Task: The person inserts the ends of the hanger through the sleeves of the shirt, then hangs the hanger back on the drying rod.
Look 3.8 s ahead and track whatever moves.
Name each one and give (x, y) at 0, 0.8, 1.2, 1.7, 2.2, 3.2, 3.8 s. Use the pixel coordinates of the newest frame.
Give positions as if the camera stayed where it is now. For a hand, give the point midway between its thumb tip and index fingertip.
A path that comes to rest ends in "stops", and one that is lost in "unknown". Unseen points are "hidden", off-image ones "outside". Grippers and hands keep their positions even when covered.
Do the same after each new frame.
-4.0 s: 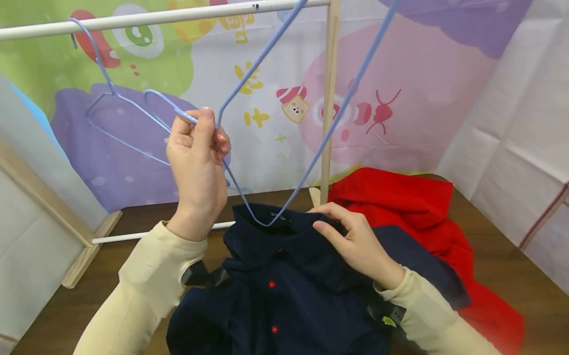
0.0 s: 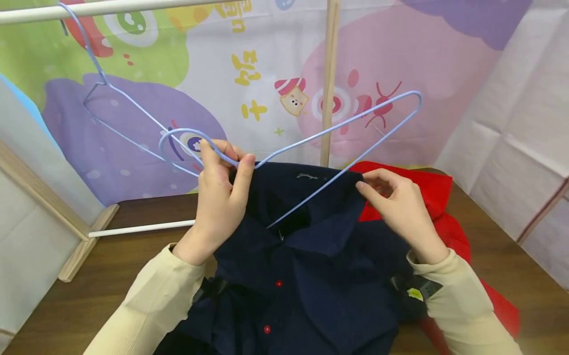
light blue wire hanger: hidden (286, 201) (280, 202) (270, 201) (272, 205) (296, 210) (295, 214)
navy shirt with red buttons: hidden (303, 280) (302, 276) (300, 277) (295, 278) (296, 284) (293, 287)

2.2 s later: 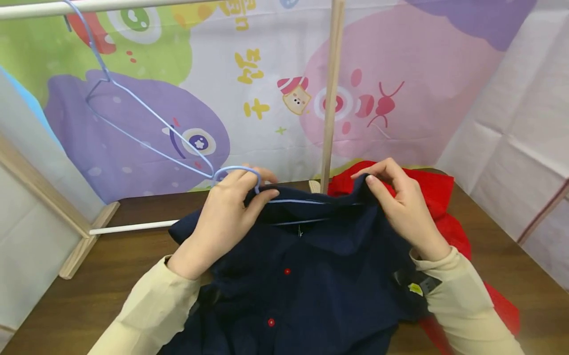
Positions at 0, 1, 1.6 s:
light blue wire hanger: (276, 203) (299, 208) (299, 212)
left hand: (273, 190) (305, 189) (307, 180)
right hand: (358, 177) (347, 186) (327, 211)

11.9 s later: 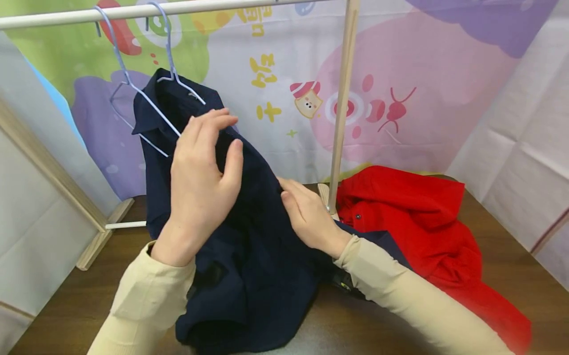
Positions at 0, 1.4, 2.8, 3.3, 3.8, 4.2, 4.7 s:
navy shirt with red buttons: (240, 232) (206, 225) hidden (201, 224) stops
left hand: (236, 132) (294, 200) (300, 207) (304, 208) (321, 212) (338, 216) (352, 210)
right hand: (273, 188) (254, 260) unknown

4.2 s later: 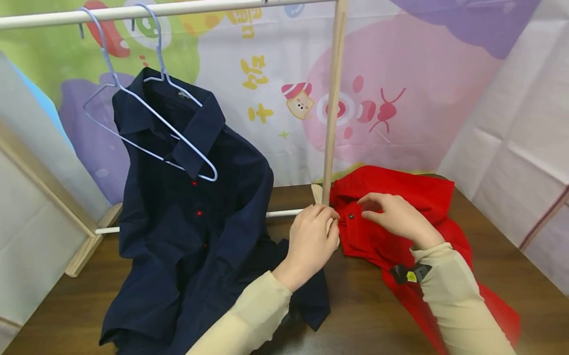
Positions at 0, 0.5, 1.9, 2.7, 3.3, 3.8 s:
red shirt: (405, 247) (405, 247) (396, 243) (393, 242) (382, 242) (374, 246)
left hand: (331, 216) (344, 210) (354, 219) (350, 216) (339, 203) (328, 188)
right hand: (355, 208) (373, 196) (388, 209) (384, 205) (364, 201) (353, 205)

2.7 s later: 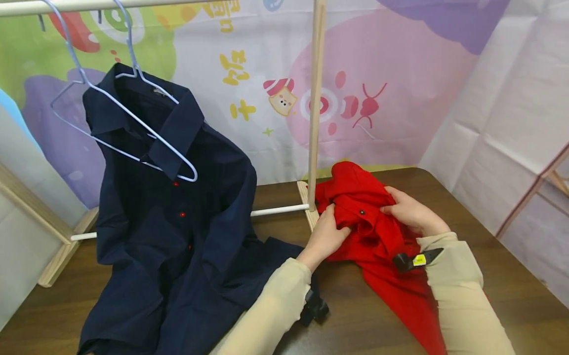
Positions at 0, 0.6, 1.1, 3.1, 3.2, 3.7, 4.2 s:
red shirt: (378, 237) (362, 238) (356, 245) (347, 235) hidden hidden (331, 274)
left hand: (336, 212) (324, 200) (313, 185) (283, 160) (275, 156) (262, 172) (302, 248)
right hand: (368, 200) (349, 197) (337, 201) unknown

